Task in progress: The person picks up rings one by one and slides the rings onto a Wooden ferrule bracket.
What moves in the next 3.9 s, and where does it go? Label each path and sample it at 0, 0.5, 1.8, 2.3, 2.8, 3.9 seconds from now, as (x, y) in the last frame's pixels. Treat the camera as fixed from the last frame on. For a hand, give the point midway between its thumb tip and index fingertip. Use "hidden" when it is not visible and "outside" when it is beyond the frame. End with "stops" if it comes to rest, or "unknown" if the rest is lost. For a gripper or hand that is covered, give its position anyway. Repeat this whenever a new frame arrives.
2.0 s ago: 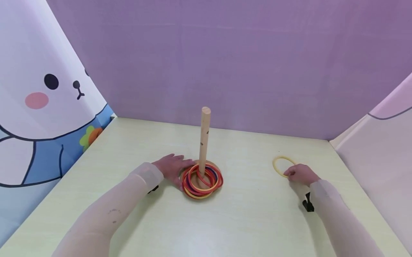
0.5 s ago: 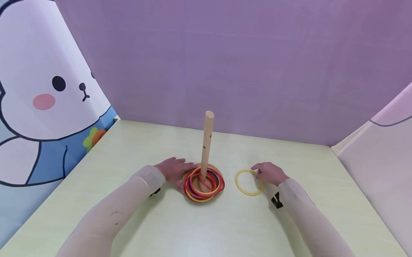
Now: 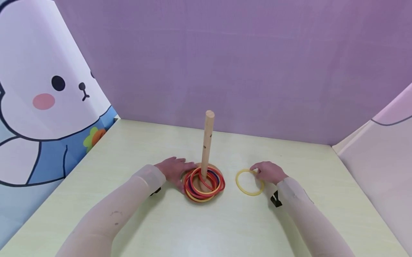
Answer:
yellow plastic ring: (250, 182) (250, 182) (250, 186) (250, 183) (252, 165) hidden
right hand: (253, 174) (254, 174) (255, 177) (256, 172) (260, 156) unknown

